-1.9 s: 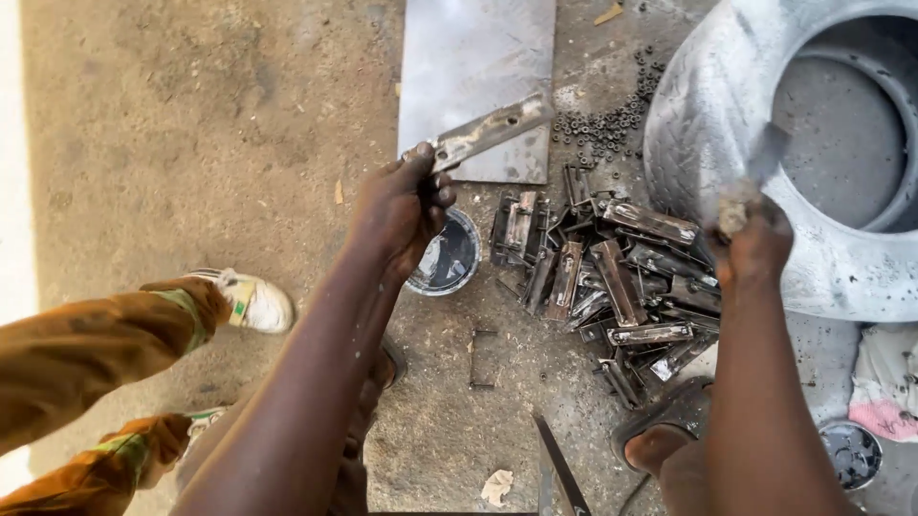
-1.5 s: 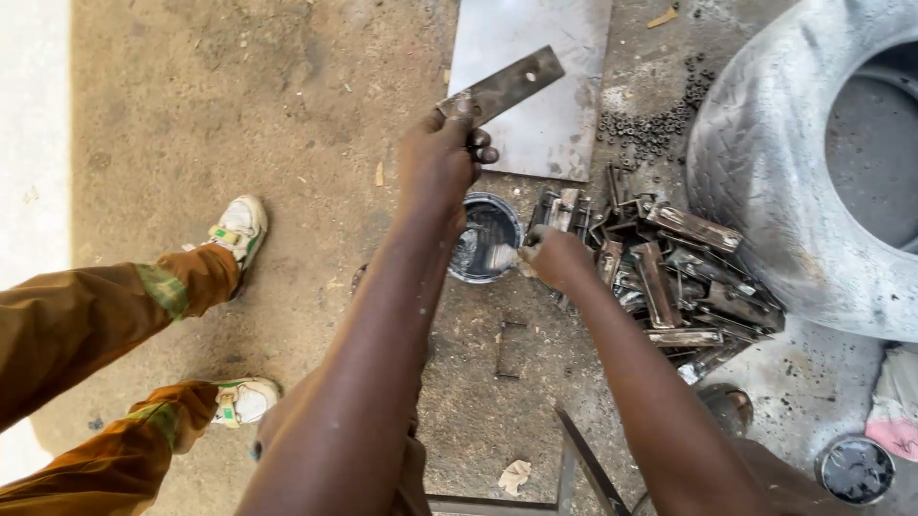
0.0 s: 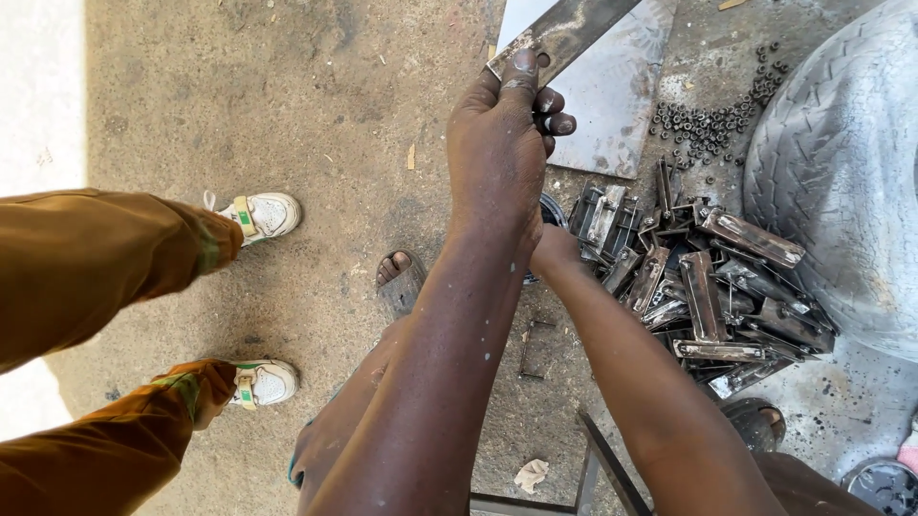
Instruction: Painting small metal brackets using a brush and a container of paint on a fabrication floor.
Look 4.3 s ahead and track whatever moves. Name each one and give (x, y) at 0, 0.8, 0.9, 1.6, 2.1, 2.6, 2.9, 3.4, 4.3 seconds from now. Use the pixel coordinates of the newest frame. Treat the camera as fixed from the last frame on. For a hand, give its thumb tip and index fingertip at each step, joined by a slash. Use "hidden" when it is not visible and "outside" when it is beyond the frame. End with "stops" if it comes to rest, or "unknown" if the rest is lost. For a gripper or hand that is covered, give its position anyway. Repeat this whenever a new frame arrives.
metal angle bracket with holes: (569, 24) (578, 26) (571, 25) (564, 33) (560, 36) (556, 42) (553, 42) (559, 42) (566, 43)
paintbrush with rag-wrapped handle: hidden hidden hidden hidden (530, 254) (541, 228) hidden hidden (553, 227)
right hand: (530, 236)/(530, 260) (528, 228)/(518, 242) (532, 230)/(518, 245) (532, 243)/(529, 258) (535, 252)/(548, 246) (547, 243)/(543, 236) (526, 225)/(530, 234) (516, 210)/(523, 230) (541, 239)/(552, 230)

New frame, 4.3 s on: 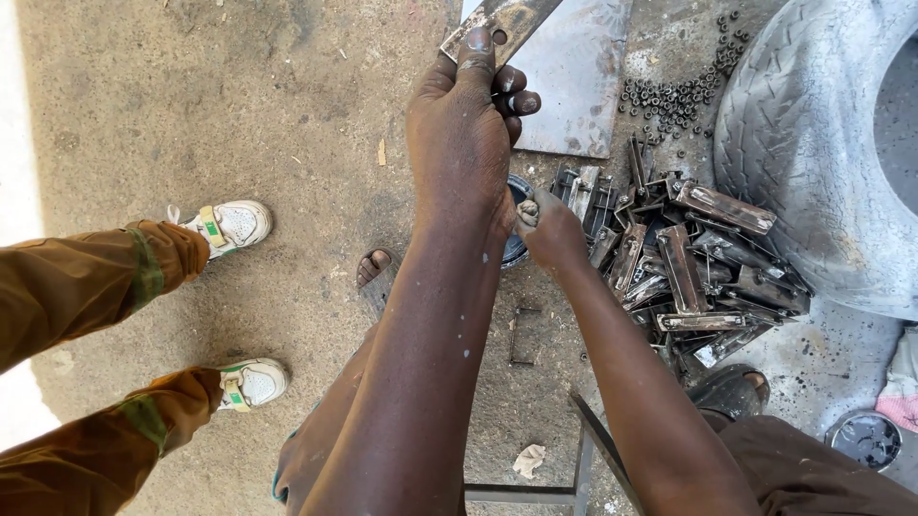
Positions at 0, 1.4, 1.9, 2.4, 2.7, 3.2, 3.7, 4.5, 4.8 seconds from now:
metal angle bracket with holes: (514, 19) (603, 40) (635, 139) (644, 100) (666, 98) (678, 96) (697, 105) (703, 92) (705, 90)
paintbrush with rag-wrapped handle: (526, 212) (648, 213) (799, 153) (838, 102) (888, 105) (911, 85) (908, 102) outside outside
left hand: (477, 37)/(503, 40) (541, 59)/(559, 75) (594, 115)/(598, 136) (572, 91)/(581, 111) (589, 93)/(602, 108) (605, 93)/(621, 112) (625, 90)/(639, 110) (626, 89)/(639, 100) (640, 120)/(648, 122)
right hand: (517, 226)/(526, 215) (666, 202)/(662, 210) (852, 143)/(834, 133) (895, 91)/(855, 86) outside/(906, 96) outside outside outside outside

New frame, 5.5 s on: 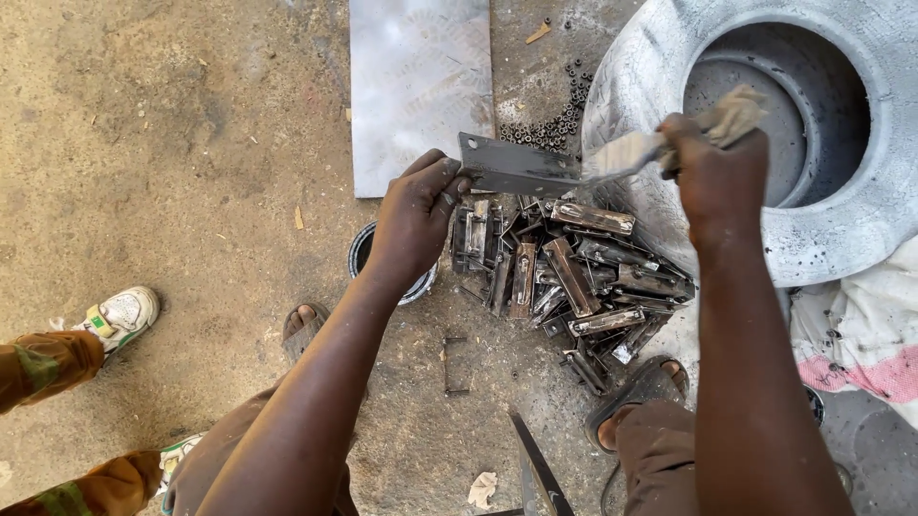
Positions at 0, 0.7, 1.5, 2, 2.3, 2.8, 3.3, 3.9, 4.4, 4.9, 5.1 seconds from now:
metal angle bracket with holes: (518, 166) (514, 168) (521, 192) (513, 174) (517, 175) (517, 172) (461, 163) (459, 163) (491, 158) (526, 191) (519, 176)
paintbrush with rag-wrapped handle: (653, 148) (658, 156) (561, 147) (616, 135) (600, 144) (592, 129) (564, 147) (560, 151) (655, 126) (595, 140) (651, 126)
left hand: (462, 173)/(471, 179) (460, 174)/(467, 174) (478, 184)/(481, 192) (471, 184)/(473, 198) (471, 178)/(477, 192) (469, 181)/(460, 203) (441, 163)/(456, 164) (434, 162)/(450, 166) (451, 176)/(458, 185) (483, 201)/(490, 200) (475, 191)/(480, 190)
right hand: (666, 119)/(671, 129) (679, 133)/(675, 144) (589, 116)/(579, 126) (635, 109)/(637, 117) (618, 122)/(619, 128) (618, 108)/(605, 121) (582, 124)/(574, 123) (570, 137)/(569, 133) (683, 105)/(674, 116) (616, 117)/(606, 128) (668, 106)/(659, 115)

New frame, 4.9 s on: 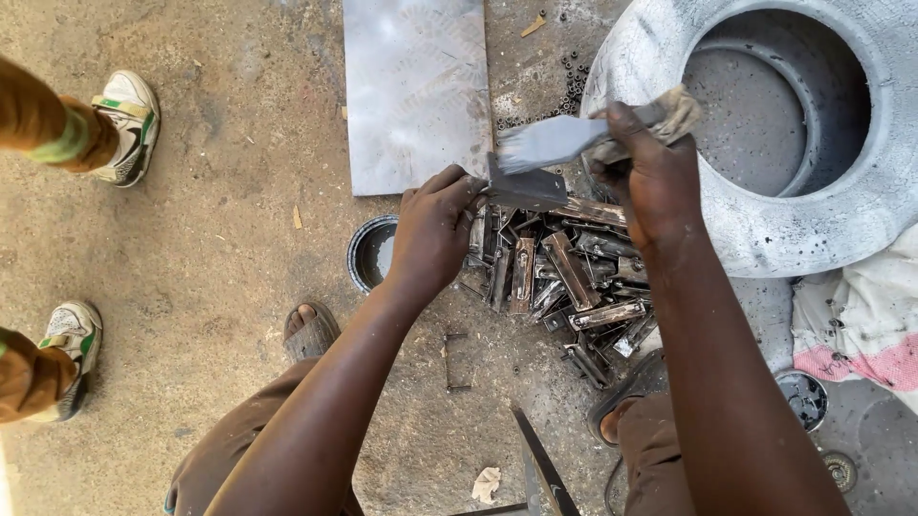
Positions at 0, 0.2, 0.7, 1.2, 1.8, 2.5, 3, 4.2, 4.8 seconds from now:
metal angle bracket with holes: (524, 186) (516, 172) (487, 146) (472, 147) (453, 141) (445, 132) (444, 138) (480, 207) (424, 213)
paintbrush with rag-wrapped handle: (592, 133) (648, 118) (655, 129) (645, 131) (639, 159) (498, 306) (500, 311) (497, 240) (526, 189)
left hand: (480, 198)/(488, 197) (472, 187)/(477, 187) (435, 160)/(448, 155) (416, 154)/(433, 161) (400, 151)/(421, 146) (394, 151)/(409, 146) (390, 153)/(410, 151) (468, 225)/(473, 219) (397, 224)/(395, 227)
right hand: (613, 110)/(603, 121) (665, 98)/(656, 107) (675, 109)/(680, 118) (653, 115)/(658, 120) (649, 137)/(653, 139) (490, 291)/(497, 303) (499, 295)/(499, 310) (497, 225)/(500, 216) (491, 175)/(537, 166)

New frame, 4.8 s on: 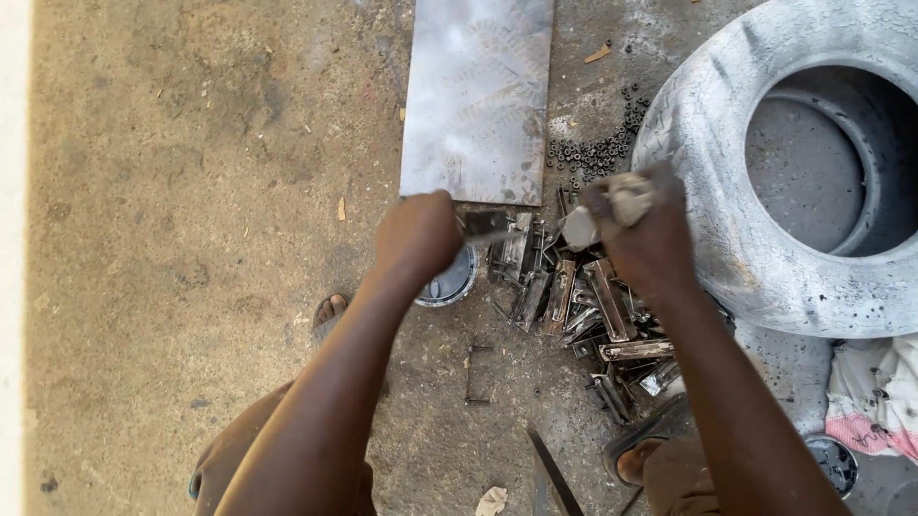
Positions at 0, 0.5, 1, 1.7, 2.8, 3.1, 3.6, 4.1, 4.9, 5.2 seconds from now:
metal angle bracket with holes: (483, 224) (438, 145) (437, 116) (506, 154) (526, 205) (519, 200) (525, 198) (536, 195) stops
paintbrush with rag-wrapped handle: (600, 214) (495, 259) (531, 252) (587, 241) (642, 186) (643, 177) (638, 187) (698, 172) (674, 164) (666, 171)
left hand: (456, 230)/(451, 233) (417, 170)/(423, 185) (418, 149)/(432, 165) (462, 176)/(465, 186) (475, 213)/(480, 212) (464, 206)/(465, 208) (465, 204)/(472, 202) (472, 199)/(476, 200) (480, 194)/(485, 201) (476, 192)/(483, 198)
right hand: (567, 196)/(613, 193) (488, 263)/(501, 275) (421, 246)/(428, 255) (610, 214)/(604, 225) (668, 158)/(664, 174) (630, 169)/(643, 163) (663, 163)/(646, 172) (723, 145)/(708, 159) (690, 157)/(680, 164) (684, 162)/(677, 171)

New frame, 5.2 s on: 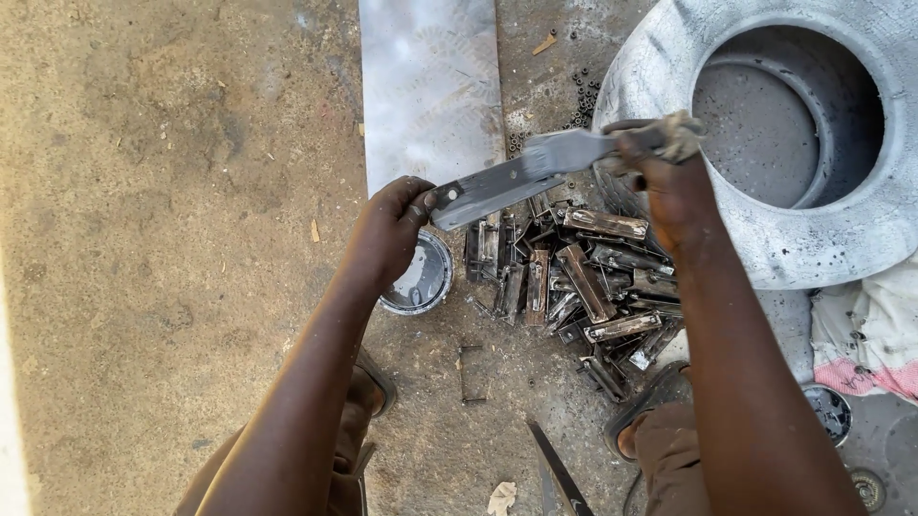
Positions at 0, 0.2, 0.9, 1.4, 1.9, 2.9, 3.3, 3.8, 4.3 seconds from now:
metal angle bracket with holes: (492, 192) (486, 185) (486, 187) (474, 208) (477, 187) (494, 197) (487, 183) (458, 169) (472, 182)
paintbrush with rag-wrapped handle: (605, 146) (624, 125) (640, 129) (523, 177) (572, 151) (634, 158) (540, 185) (655, 111) (552, 163)
left hand: (429, 192)/(438, 197) (426, 189)/(436, 194) (417, 187)/(431, 192) (426, 187)/(441, 197) (419, 176)/(433, 187) (443, 184)/(450, 194) (440, 184)/(448, 194) (416, 214)/(412, 222) (443, 217)/(437, 222)
right hand: (620, 136)/(616, 145) (625, 124)/(621, 132) (666, 114)/(654, 116) (533, 164)/(530, 180) (588, 131)/(592, 141) (651, 134)/(655, 147) (558, 151)/(562, 155) (674, 109)/(665, 104) (568, 151)/(560, 142)

